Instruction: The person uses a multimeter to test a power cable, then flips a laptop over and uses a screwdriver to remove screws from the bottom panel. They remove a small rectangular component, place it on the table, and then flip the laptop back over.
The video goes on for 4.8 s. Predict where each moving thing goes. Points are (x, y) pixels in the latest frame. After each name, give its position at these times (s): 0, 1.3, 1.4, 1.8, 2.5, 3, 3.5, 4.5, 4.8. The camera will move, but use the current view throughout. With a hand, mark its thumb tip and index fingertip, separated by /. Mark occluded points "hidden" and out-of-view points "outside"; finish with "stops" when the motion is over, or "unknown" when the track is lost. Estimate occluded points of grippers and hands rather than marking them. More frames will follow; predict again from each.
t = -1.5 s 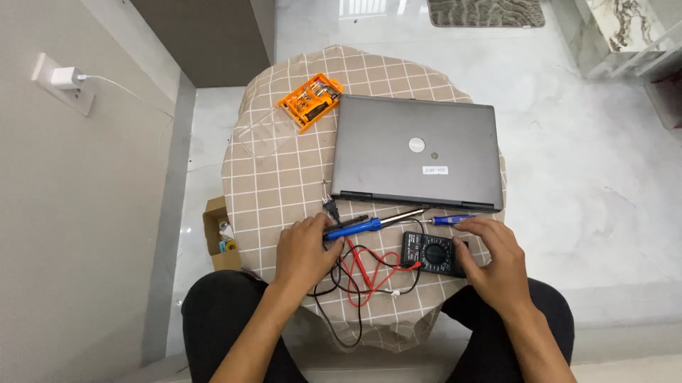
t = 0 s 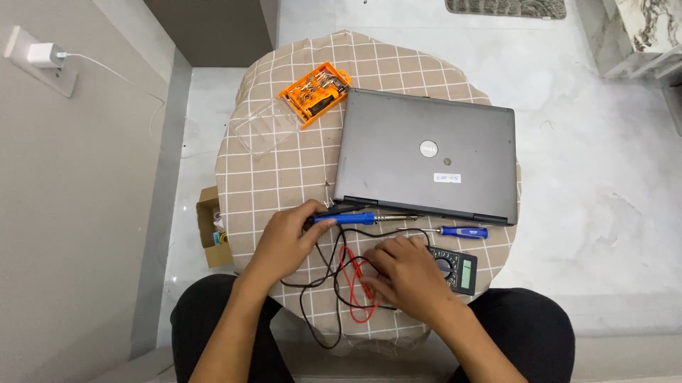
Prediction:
blue soldering iron with black cord: (357, 219) hidden hidden (281, 91) (334, 209) (344, 211) (357, 223) (352, 253) (352, 253)
left hand: (335, 220)/(328, 222) (81, 87)/(139, 88) (104, 87)/(144, 90) (224, 141)/(236, 148) (308, 233)/(315, 229) (319, 225)/(316, 221) (335, 236)/(332, 219) (423, 276)/(428, 272) (412, 268)/(398, 256)
right hand: (363, 277)/(365, 256) (386, 267)/(376, 235) (403, 250)/(397, 223) (462, 218)/(451, 202) (539, 196)/(538, 163) (487, 212)/(460, 189) (472, 224)/(452, 208) (409, 260)/(404, 238) (428, 238)/(403, 252)

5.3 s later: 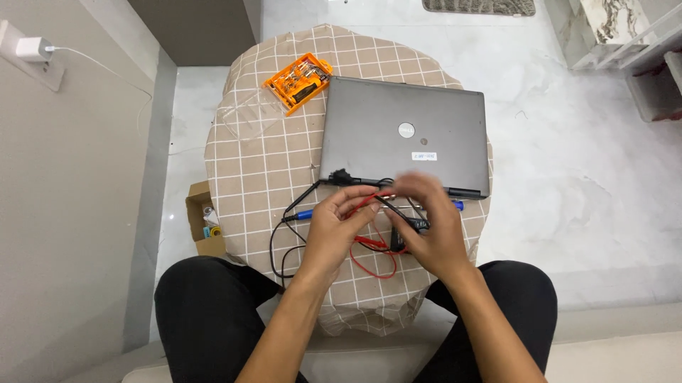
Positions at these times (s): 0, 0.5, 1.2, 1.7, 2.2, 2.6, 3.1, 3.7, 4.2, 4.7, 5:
blue soldering iron with black cord: (306, 215) (306, 215) (306, 215) (336, 206) (298, 93) (220, 4) (263, 31) (272, 35) (328, 239) (301, 155) (300, 217)
left hand: (379, 208)/(372, 187) (334, 182)/(338, 177) (321, 228)/(317, 199) (322, 218)/(319, 213) (300, 143)/(299, 137) (265, 24)/(252, 21) (248, 80)/(259, 60) (261, 111)/(282, 96) (279, 232)/(317, 221) (262, 177)/(281, 163) (271, 220)/(304, 214)
right hand: (386, 211)/(393, 187) (489, 180)/(469, 195) (461, 90)/(441, 93) (495, 81)/(472, 79) (607, 52)/(605, 19) (450, 82)/(442, 66) (375, 153)/(379, 154) (358, 134)/(348, 130) (389, 159)/(384, 154) (381, 159)/(372, 146) (369, 166)/(374, 166)

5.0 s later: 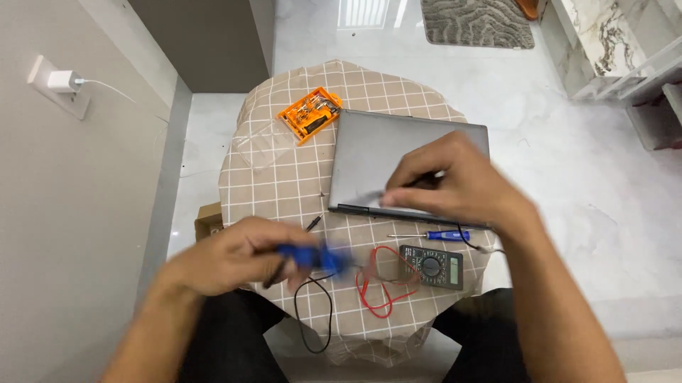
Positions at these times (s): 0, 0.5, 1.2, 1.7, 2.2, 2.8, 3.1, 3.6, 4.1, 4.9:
blue soldering iron with black cord: (322, 259) (318, 204) (333, 215) (242, 85) (342, 285) (308, 189) (334, 296) (294, 184) (291, 196) (239, 180)
left hand: (291, 256)/(320, 248) (271, 222)/(294, 206) (279, 232)/(309, 212) (242, 148)/(258, 123) (296, 276)/(332, 266) (258, 214)/(283, 189) (296, 283)/(326, 268) (268, 214)/(277, 189) (283, 226)/(291, 207) (255, 171)/(230, 163)
right hand: (382, 204)/(386, 203) (403, 190)/(397, 178) (394, 211)/(385, 200) (368, 203)/(350, 202) (389, 198)/(391, 192) (384, 226)/(355, 195) (372, 234)/(361, 228) (344, 221)/(328, 196) (346, 208)/(333, 201) (262, 212)/(267, 187)

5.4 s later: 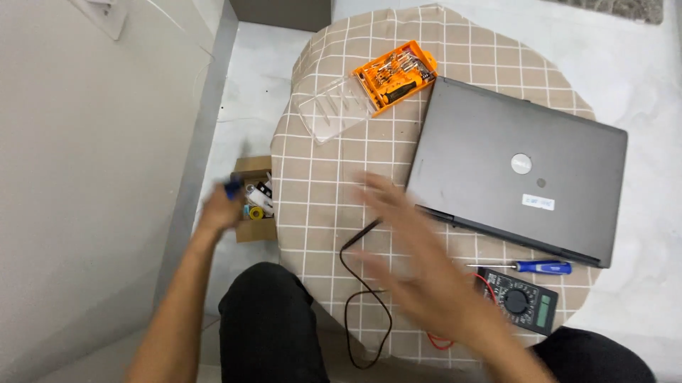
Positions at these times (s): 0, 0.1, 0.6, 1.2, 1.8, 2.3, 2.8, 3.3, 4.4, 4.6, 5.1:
blue soldering iron with black cord: (233, 189) (247, 211) (255, 201) (253, 213) stops
black multimeter with test leads: (516, 301) (516, 301) (516, 301) (516, 295) (459, 297) (401, 270) (539, 14) (551, 62) (528, 65) stops
left hand: (242, 193)/(240, 199) (256, 218)/(252, 222) (260, 215)/(251, 192) (394, 330)/(357, 254) (413, 298)/(418, 261) (396, 262)/(366, 224) outside (557, 33)/(521, 34) (470, 18)/(480, 18) (480, 19)/(515, 17) (465, 32)/(486, 35)
right hand: (359, 257)/(353, 194) (447, 259)/(443, 203) (512, 257)/(505, 245) (510, 336)/(527, 270) (448, 322)/(475, 274) (399, 308)/(431, 239) (570, 182)/(589, 158) (589, 191)/(621, 166) (590, 171)/(615, 147) (590, 170)/(612, 146) (588, 169)/(606, 146)

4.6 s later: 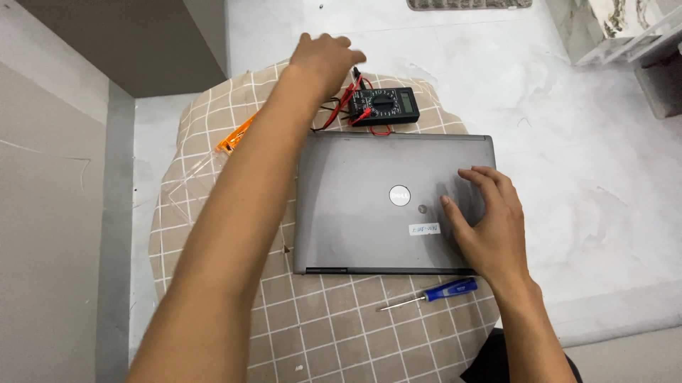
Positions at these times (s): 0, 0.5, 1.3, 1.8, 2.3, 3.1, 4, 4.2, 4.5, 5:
gray Dell laptop: (397, 202) (397, 202) (397, 202) (397, 202) (396, 197) outside (97, 278) (42, 344) outside outside
orange screwdriver bit case with clear lid: (237, 134) (237, 134) (248, 146) (240, 150) stops
left hand: (327, 70)/(362, 60) (320, 84)/(343, 80) (238, 224)/(203, 193) (297, 235)/(282, 217) (311, 211)/(292, 214) unknown
right hand: (449, 199)/(462, 170) (448, 197)/(458, 171) (457, 207)/(493, 172) (470, 220)/(502, 202) (482, 210)/(496, 208) outside (362, 277)/(355, 274) (356, 280)/(354, 274) (314, 275)/(321, 267) (235, 224)/(235, 216)

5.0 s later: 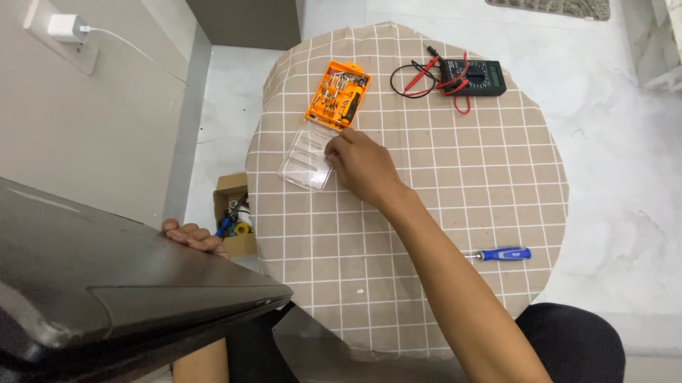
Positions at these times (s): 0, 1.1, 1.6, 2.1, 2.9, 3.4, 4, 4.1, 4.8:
gray Dell laptop: (107, 282) (459, 228) (443, 224) (443, 221) (437, 218) stops
blue-handled screwdriver: (494, 254) (608, 251) (567, 242) (564, 244) (559, 229) (494, 201) (385, 90) (374, 89) (358, 87)
left hand: (169, 232)/(166, 231) (360, 172)/(367, 182) (384, 177)/(356, 165) (376, 179)/(351, 150) (336, 172)/(338, 146) (337, 159)/(346, 145) (352, 121)/(359, 109) (358, 126)/(364, 113) (357, 120)/(364, 117)
right hand: (332, 158)/(330, 151) (620, 240)/(586, 231) (536, 235)/(542, 229) (517, 236)/(531, 229) (544, 231)/(559, 207) (496, 211)/(503, 183) (379, 107)/(392, 84) (366, 104)/(378, 84) (352, 98)/(361, 77)

